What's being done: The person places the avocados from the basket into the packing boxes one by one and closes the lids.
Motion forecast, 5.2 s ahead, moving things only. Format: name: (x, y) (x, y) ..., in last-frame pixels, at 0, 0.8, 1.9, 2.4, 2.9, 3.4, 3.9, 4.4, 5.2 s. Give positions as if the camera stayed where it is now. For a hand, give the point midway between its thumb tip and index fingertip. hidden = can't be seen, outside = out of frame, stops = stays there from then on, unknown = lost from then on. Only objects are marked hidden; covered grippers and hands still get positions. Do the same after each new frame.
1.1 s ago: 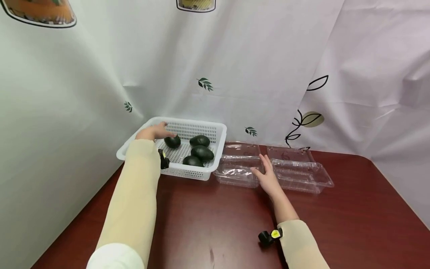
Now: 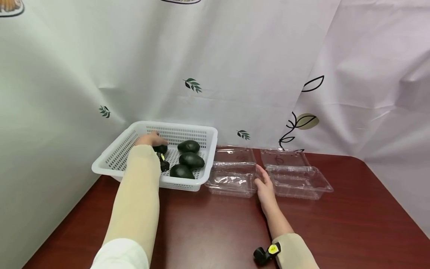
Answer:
dark green avocado: (160, 147) (158, 148) (159, 141) (159, 129) (161, 126) (164, 127) (172, 126) (177, 128) (194, 135)
left hand: (156, 137) (157, 144) (158, 135) (159, 123) (160, 120) (163, 119) (170, 123) (174, 125) (193, 133)

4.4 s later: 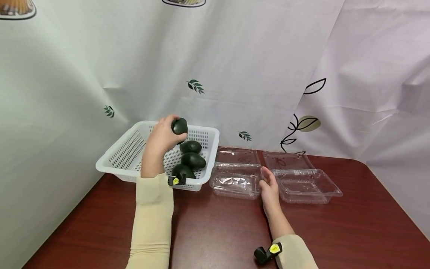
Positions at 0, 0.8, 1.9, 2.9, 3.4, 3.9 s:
dark green avocado: (179, 129) (196, 136) (216, 141) (226, 148) (232, 155) (234, 162)
left hand: (177, 126) (195, 133) (217, 139) (228, 147) (234, 155) (235, 161)

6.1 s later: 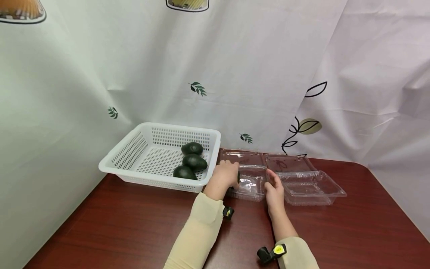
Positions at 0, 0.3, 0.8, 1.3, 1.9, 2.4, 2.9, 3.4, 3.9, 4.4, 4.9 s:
dark green avocado: (184, 173) (184, 173) (184, 173) (184, 173) (184, 173) (184, 173) (189, 175) (189, 175) (184, 171) (180, 166) (178, 152)
left hand: (236, 179) (236, 179) (237, 177) (225, 156) (187, 136) (180, 160) (180, 165) (181, 166) (177, 163) (173, 154) (178, 147)

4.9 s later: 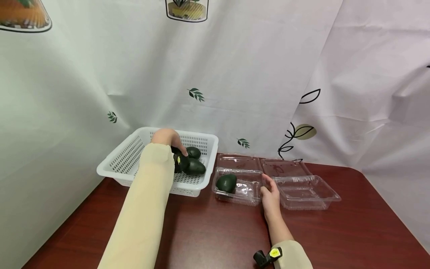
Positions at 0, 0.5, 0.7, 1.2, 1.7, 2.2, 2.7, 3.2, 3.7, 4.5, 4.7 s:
dark green avocado: (177, 155) (188, 144) (192, 141) (197, 140) (202, 140) (207, 139) (210, 138) (213, 139) (214, 138) (225, 143) (228, 144)
left hand: (176, 151) (187, 145) (191, 143) (196, 140) (199, 139) (204, 136) (206, 137) (210, 138) (212, 137) (222, 143) (226, 144)

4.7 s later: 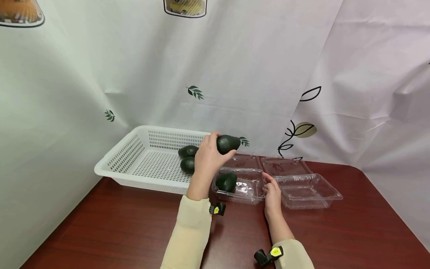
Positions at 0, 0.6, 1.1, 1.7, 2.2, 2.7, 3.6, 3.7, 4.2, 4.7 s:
dark green avocado: (228, 143) (236, 147) (238, 148) (245, 157) (248, 159) (249, 161) (252, 174) (252, 175) (253, 181) (252, 184)
left hand: (225, 143) (232, 147) (242, 149) (246, 154) (248, 157) (249, 160) (251, 175) (251, 177) (251, 183) (251, 183)

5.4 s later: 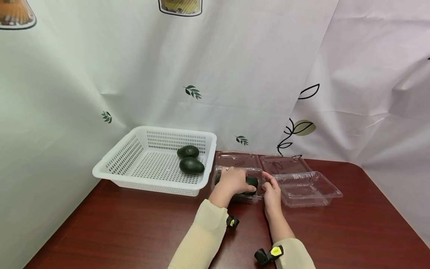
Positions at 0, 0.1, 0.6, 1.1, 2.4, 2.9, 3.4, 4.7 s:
clear plastic clamshell box: (239, 180) (239, 180) (239, 180) (238, 180) (243, 183) (246, 185) (243, 177) (240, 170)
clear plastic clamshell box: (301, 182) (301, 182) (301, 182) (304, 184) (309, 184) stops
left hand: (249, 184) (249, 184) (232, 165) (221, 161) (230, 172) (239, 185) (236, 179) (236, 172)
right hand: (262, 180) (262, 180) (263, 174) (260, 170) (264, 173) (270, 166) (270, 168) (264, 172)

